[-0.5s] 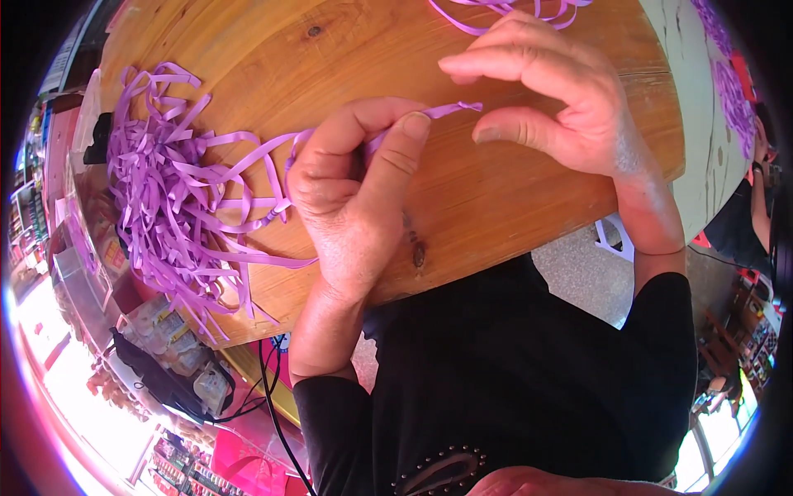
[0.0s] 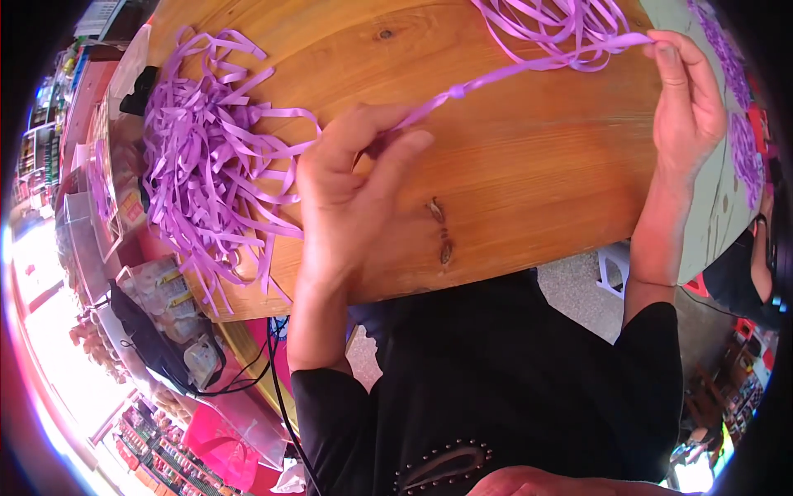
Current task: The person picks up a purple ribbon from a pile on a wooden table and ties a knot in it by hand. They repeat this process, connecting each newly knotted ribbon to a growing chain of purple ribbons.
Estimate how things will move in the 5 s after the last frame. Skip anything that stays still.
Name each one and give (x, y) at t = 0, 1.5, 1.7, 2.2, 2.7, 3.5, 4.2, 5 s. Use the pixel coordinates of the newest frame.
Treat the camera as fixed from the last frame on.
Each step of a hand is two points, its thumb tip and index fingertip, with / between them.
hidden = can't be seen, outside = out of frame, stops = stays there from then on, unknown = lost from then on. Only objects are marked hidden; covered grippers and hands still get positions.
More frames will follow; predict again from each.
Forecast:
purple ribbon with clasp ends: (477, 83) (494, 128) (483, 122) (499, 136) (587, 142) (486, 186) (464, 165) (471, 144)
left hand: (422, 139)/(420, 116) (296, 214)/(284, 200) (236, 244)/(224, 232) (197, 263)/(194, 251) (137, 225)/(152, 229) (470, 187)/(372, 48) (449, 162)/(456, 139) (460, 159)/(455, 135)
right hand: (657, 47)/(650, 28) (728, 121)/(714, 95) (749, 121)/(741, 102) unknown

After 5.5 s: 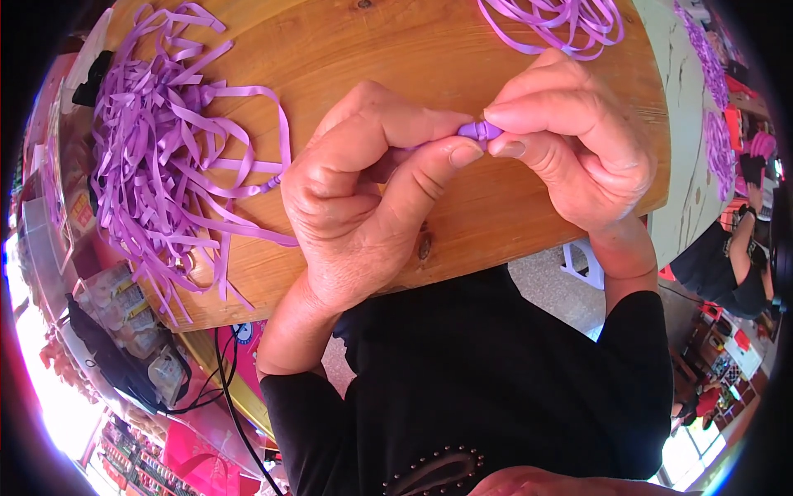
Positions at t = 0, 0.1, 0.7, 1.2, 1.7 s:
purple ribbon with clasp ends: (478, 131) (481, 136) (481, 159) (489, 170) (487, 149)
left hand: (457, 153)/(453, 131) (462, 157)/(457, 137) (464, 175)/(458, 153) (484, 191)/(471, 170) (455, 167)/(451, 149)
right hand: (495, 150)/(500, 115) (495, 153)/(499, 119) (496, 169)/(498, 137) (497, 192)/(497, 151) (483, 180)/(473, 96)

